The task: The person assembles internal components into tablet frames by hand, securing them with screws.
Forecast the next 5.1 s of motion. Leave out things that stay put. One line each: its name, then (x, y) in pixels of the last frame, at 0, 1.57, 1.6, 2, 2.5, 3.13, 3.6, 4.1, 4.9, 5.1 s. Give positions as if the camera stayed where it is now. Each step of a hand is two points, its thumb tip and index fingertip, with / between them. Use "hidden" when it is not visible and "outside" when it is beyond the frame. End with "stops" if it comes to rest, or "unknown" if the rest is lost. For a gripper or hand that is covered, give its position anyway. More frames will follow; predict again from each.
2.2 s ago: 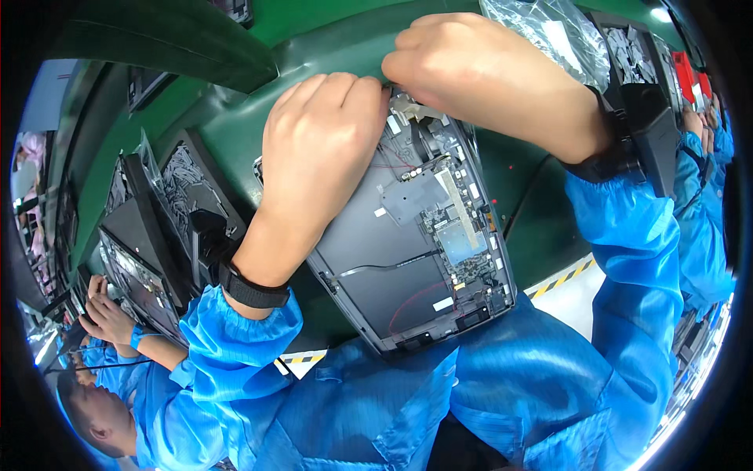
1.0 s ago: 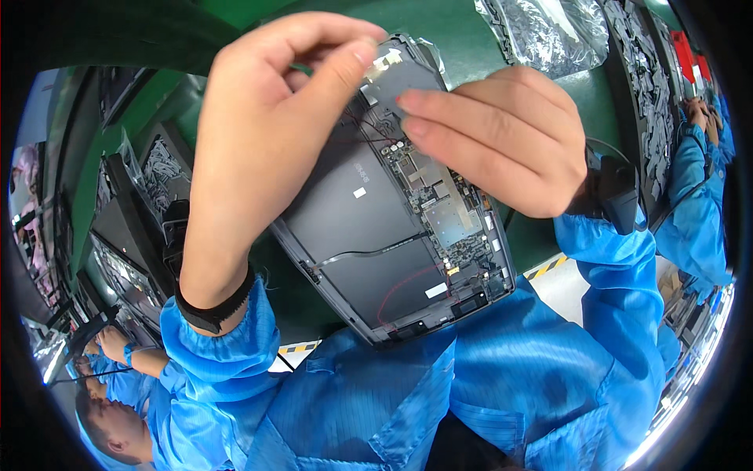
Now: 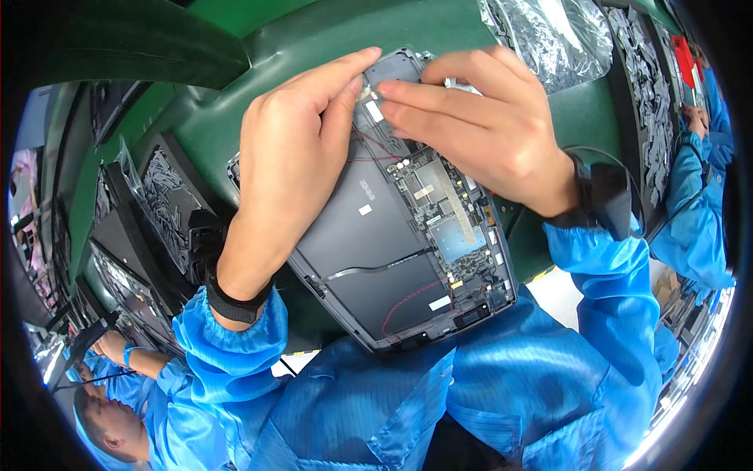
open gray tablet frame: (388, 214) (382, 284) (394, 285) outside outside outside stops
open gray tablet frame: hidden outside outside outside outside outside outside (478, 107) (372, 223) (373, 213)
flat gray cover plate: (394, 72) (422, 47) (431, 22) outside hidden hidden hidden hidden hidden hidden
flat gray cover plate: hidden hidden hidden hidden hidden hidden hidden outside (386, 91) (391, 122)
left hand: (350, 84)/(364, 56) (317, 298)/(303, 207) (315, 288)/(308, 198) (387, 38)/(395, 8) (238, 197)/(246, 161) (233, 202)/(238, 176) (281, 109)/(298, 60) (300, 174)/(317, 145) (295, 261)/(296, 225) (264, 246)/(268, 229)
right hand: (421, 125)/(408, 103) (564, 219)/(501, 125) (592, 216)/(516, 117) (579, 54)/(545, 13) outside outside outside (558, 262)/(581, 158) (433, 137)/(440, 128) (437, 181)/(419, 151)

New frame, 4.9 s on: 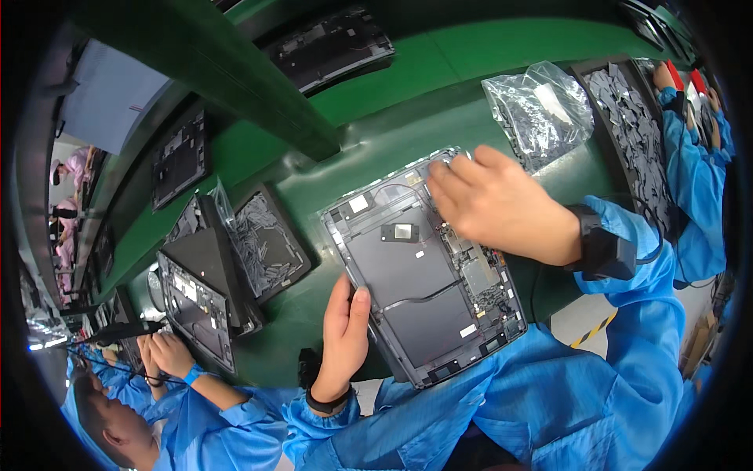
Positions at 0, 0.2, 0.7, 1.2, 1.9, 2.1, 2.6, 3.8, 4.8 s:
flat gray cover plate: (433, 172) (436, 193) (441, 245) stops
small gray button strip: hidden hidden hidden hidden (277, 269) (272, 267) (356, 265) (379, 244) (439, 192)
left hand: (362, 292)/(363, 270) (338, 280)/(340, 270) (278, 255)/(269, 241) (273, 270)/(269, 266) (272, 270)/(268, 270) (273, 273)/(270, 274) (350, 273)/(344, 258) (373, 257)/(367, 229) (424, 209)/(435, 163)
right hand: (462, 201)/(466, 195) (465, 228)/(453, 208) (517, 148)/(514, 135) (509, 121)/(511, 116) (518, 131)/(517, 121) (518, 132)/(518, 126) (496, 136)/(495, 123) (458, 162)/(456, 143) (462, 202)/(456, 190)

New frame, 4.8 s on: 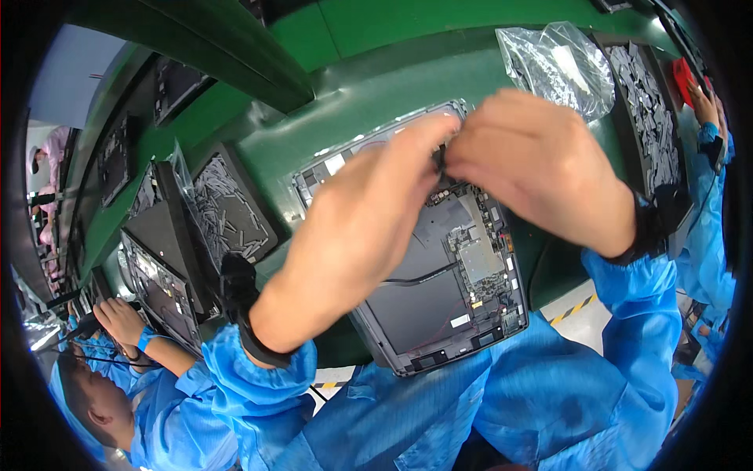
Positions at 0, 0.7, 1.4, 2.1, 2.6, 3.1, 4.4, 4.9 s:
flat gray cover plate: (444, 218) (444, 218) (444, 218) (444, 218) (448, 220) (457, 183) (429, 124) (438, 117)
small gray button strip: (442, 157) (425, 119) (420, 116) hidden hidden hidden hidden hidden
left hand: (421, 177)/(441, 118) (404, 128)/(408, 115) (406, 133)/(408, 119) (406, 211)/(404, 188) (423, 240)/(413, 212) (455, 154)/(460, 147) (394, 128)/(401, 103) (327, 280)/(297, 239)
right hand: (471, 171)/(466, 155) (458, 127)/(453, 111) (448, 127)/(455, 114) (486, 141)/(476, 121) (459, 169)/(451, 136) (498, 210)/(485, 192) (457, 178)/(455, 163) (426, 136)/(422, 94)

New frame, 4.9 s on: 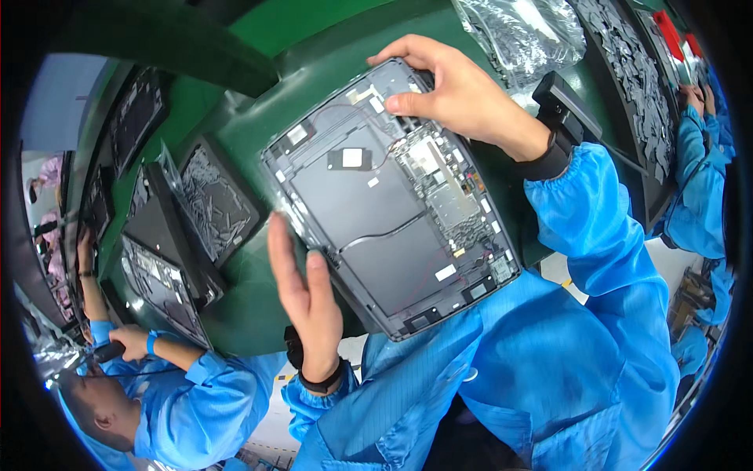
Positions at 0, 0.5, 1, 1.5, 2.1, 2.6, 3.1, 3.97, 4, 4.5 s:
open gray tablet frame: (388, 200) (395, 206) (381, 210) (415, 39) outside (245, 2) stops
open gray tablet frame: hidden hidden outside outside outside outside outside (437, 79) (441, 91) (395, 218)
flat gray cover plate: (395, 82) (392, 88) (404, 63) outside hidden hidden hidden hidden hidden hidden
flat gray cover plate: hidden hidden hidden hidden hidden hidden hidden outside outside (408, 93)
left hand: (310, 253)/(279, 218) (335, 246)/(319, 208) (309, 262)/(285, 209) (345, 65)/(368, 41) (265, 184)/(269, 162) (279, 192)/(286, 178) (300, 172)/(309, 151) (389, 106)/(400, 77) (379, 120)/(391, 88) (332, 247)/(343, 214)
right hand: (386, 102)/(379, 64) (409, 83)/(410, 45) (471, 176)/(454, 97) (611, 132)/(543, 76) outside outside outside (552, 174)/(542, 130) (539, 203)/(531, 153) (502, 155)/(494, 134)

